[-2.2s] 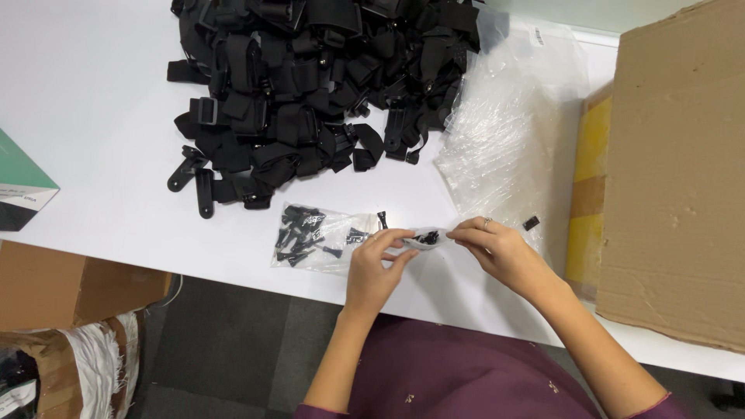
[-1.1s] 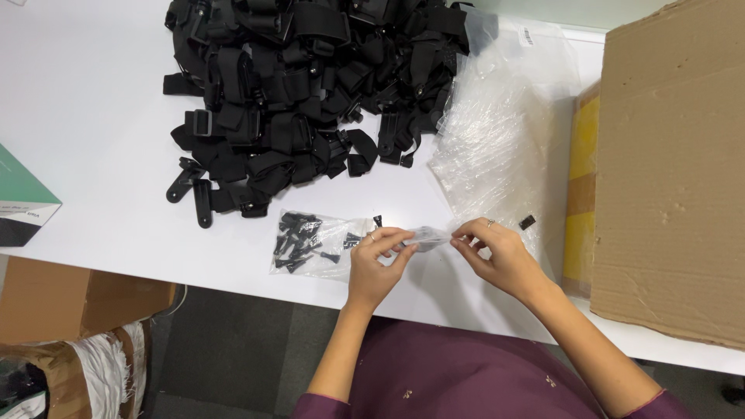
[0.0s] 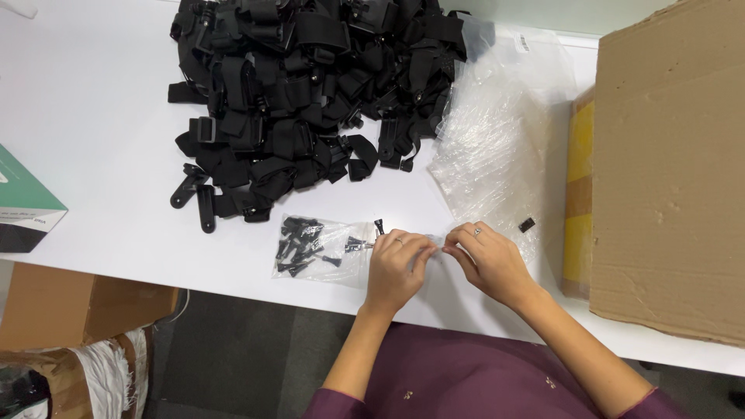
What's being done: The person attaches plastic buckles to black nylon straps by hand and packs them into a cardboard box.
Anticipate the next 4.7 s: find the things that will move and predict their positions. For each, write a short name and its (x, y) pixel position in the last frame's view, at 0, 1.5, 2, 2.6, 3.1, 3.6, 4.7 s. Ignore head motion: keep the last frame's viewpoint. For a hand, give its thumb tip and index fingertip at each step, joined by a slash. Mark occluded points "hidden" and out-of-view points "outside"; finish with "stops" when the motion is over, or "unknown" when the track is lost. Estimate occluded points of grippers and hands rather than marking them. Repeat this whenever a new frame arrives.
small zip bag of black hardware: (438, 248) (728, 289) outside hidden hidden hidden hidden
small zip bag with one black clip: (524, 230) (524, 230) (524, 230) (524, 230) (524, 230) (524, 230) (477, 245)
left hand: (431, 248)/(428, 247) outside outside/(740, 158) (744, 210)/(729, 157) (624, 216)/(611, 184) (430, 247)/(419, 222) (453, 234)/(450, 211)
right hand: (446, 249)/(451, 244) outside outside outside outside (474, 267)/(498, 224) (522, 229)/(495, 233)

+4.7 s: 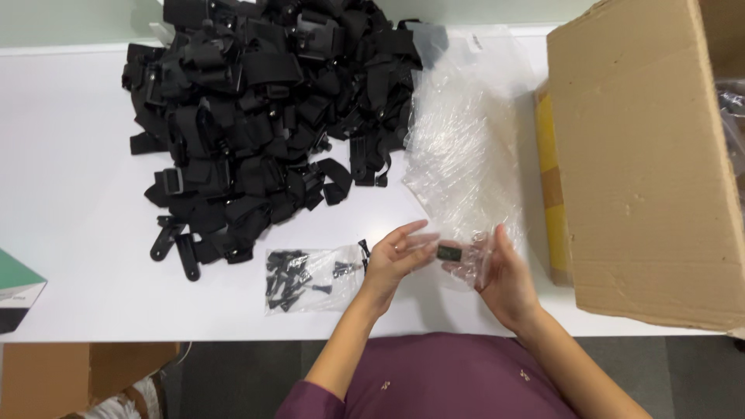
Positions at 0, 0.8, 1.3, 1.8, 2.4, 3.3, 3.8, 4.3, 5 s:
small zip bag with one black clip: (454, 255) (433, 253) (197, 270) (213, 289) (198, 302) stops
empty clear plastic bag: hidden hidden hidden hidden (479, 247) (431, 247) (424, 242) (402, 254) (410, 266)
left hand: (427, 249)/(422, 224) (415, 256)/(416, 246) (190, 291)/(187, 281) (229, 296)/(227, 293) (343, 246)/(329, 228) (407, 262)/(412, 257) (382, 255)/(379, 247) (403, 262)/(394, 260) (393, 257)/(394, 253)
right hand: (494, 234)/(469, 241) (434, 258)/(437, 244) (410, 284)/(404, 259) (422, 278)/(422, 243) (469, 263)/(498, 235) (437, 244)/(439, 237) (451, 236)/(448, 230) (394, 288)/(402, 231) (420, 262)/(413, 241)

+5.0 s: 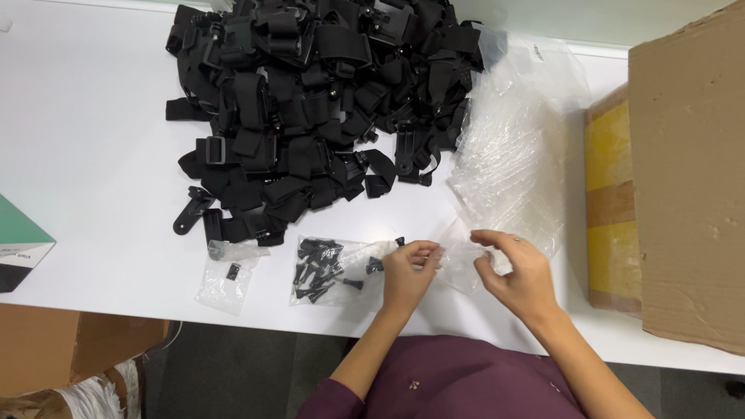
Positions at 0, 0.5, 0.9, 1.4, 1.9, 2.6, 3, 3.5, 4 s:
black nylon strap with plastic mount: (390, 24) (390, 24) (390, 24) (390, 24) (440, 42) (449, 215) (433, 212) (368, 210) (371, 220)
left hand: (441, 251)/(440, 248) (420, 260)/(411, 219) (350, 201)/(334, 179) (346, 180)/(330, 159) (361, 188)/(345, 170) (477, 262)/(456, 214) (446, 240)/(424, 217) (351, 213)/(350, 202) (364, 219)/(362, 211)
right hand: (480, 258)/(477, 235) (446, 272)/(444, 253) (441, 212)/(438, 186) (381, 58)/(396, 8) (436, 72)/(439, 65) (477, 235)/(478, 221) (447, 238)/(444, 220) (424, 223)/(422, 213) (407, 256)/(405, 246)

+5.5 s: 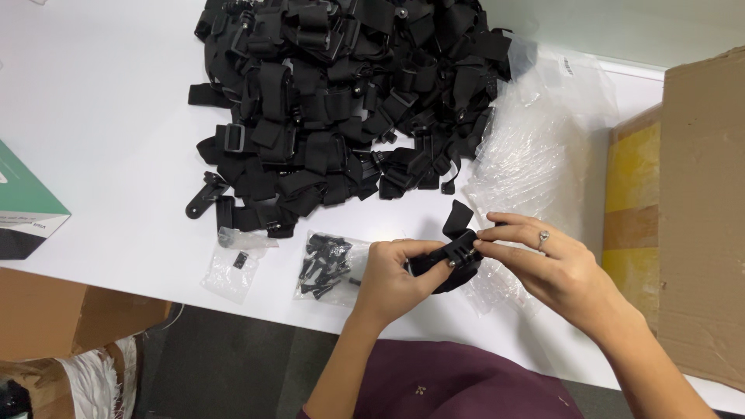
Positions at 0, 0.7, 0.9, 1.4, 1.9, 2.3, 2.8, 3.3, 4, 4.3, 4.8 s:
black nylon strap with plastic mount: (449, 258) (451, 251) (455, 252) (458, 258) (449, 259) (448, 250) (448, 254) (452, 267) (448, 268) (445, 271) (441, 274)
black thumb screw: (487, 236) (484, 240) (494, 251) (494, 250) (485, 255) (484, 240) (488, 250) (487, 271) (488, 264) (485, 258) (480, 255)
left hand: (451, 263)/(452, 250) (451, 262)/(458, 235) (452, 261)/(461, 232) (453, 266)/(459, 242) (446, 265)/(454, 244) (444, 257)/(446, 233) (447, 262)/(452, 238) (452, 272)/(461, 255) (448, 268)/(455, 251) (446, 265)/(451, 245) (442, 267)/(446, 247)
right hand: (501, 259)/(480, 243) (509, 247)/(496, 226) (511, 233)/(506, 256) (515, 229)/(499, 270) (514, 237)/(490, 248) (516, 248)/(498, 255) (523, 250)/(509, 252) (507, 256)/(501, 275) (503, 276)/(497, 267) (514, 263)/(503, 252) (505, 258)/(503, 244)

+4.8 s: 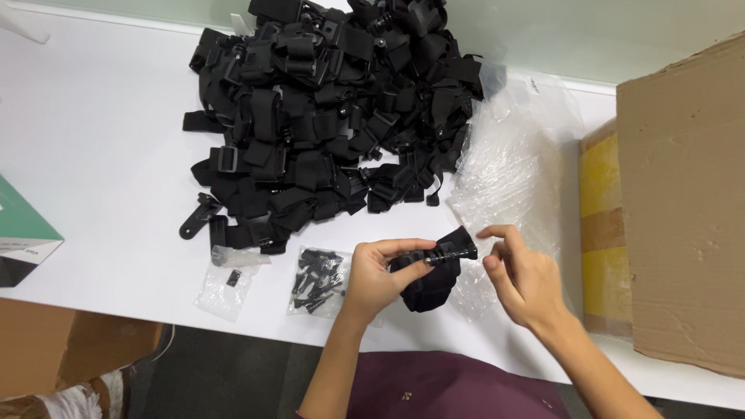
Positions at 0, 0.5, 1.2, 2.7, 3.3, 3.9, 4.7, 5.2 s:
black nylon strap with plastic mount: (430, 272) (426, 274) (450, 264) (450, 278) (442, 273) (447, 270) (445, 261) (442, 264)
black thumb screw: (464, 253) (462, 254) (465, 278) (447, 317) hidden hidden (401, 255) (396, 249)
left hand: (430, 266)/(433, 247) (434, 262)/(438, 244) (439, 268)/(450, 255) (425, 266)/(442, 249) (428, 260)/(410, 247) (432, 263)/(451, 236) (456, 278)/(449, 239) (437, 263)/(438, 236)
right hand: (488, 255)/(486, 242) (478, 246)/(477, 269) (478, 280)/(473, 290) (453, 265)/(455, 246) (473, 266)/(470, 261) (475, 275)/(467, 259) (466, 283)/(463, 283) (463, 290)/(467, 301)

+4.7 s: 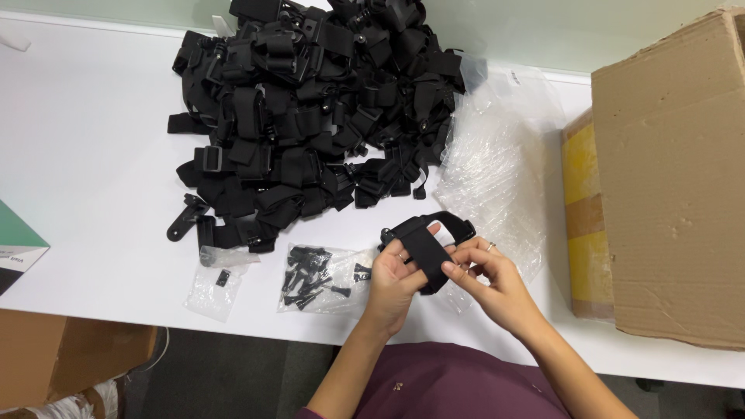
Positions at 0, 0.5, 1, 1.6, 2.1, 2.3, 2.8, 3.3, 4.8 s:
black nylon strap with plastic mount: (426, 250) (423, 253) (404, 256) (406, 260) (410, 271) (412, 273) (411, 267) (412, 265) (447, 252)
left hand: (437, 266)/(431, 228) (419, 253)/(420, 226) (398, 252)/(404, 223) (404, 257)/(412, 228) (426, 252)/(426, 255) (430, 251)/(430, 260) (442, 265)/(428, 243) (424, 259)/(419, 243) (403, 256)/(417, 235)
right hand: (447, 271)/(445, 271) (444, 276)/(448, 288) (478, 244)/(467, 237) (452, 253)/(446, 242) (454, 265)/(448, 251) (454, 264)/(450, 251) (457, 256)/(445, 260) (455, 250)/(453, 243) (492, 226)/(484, 221)

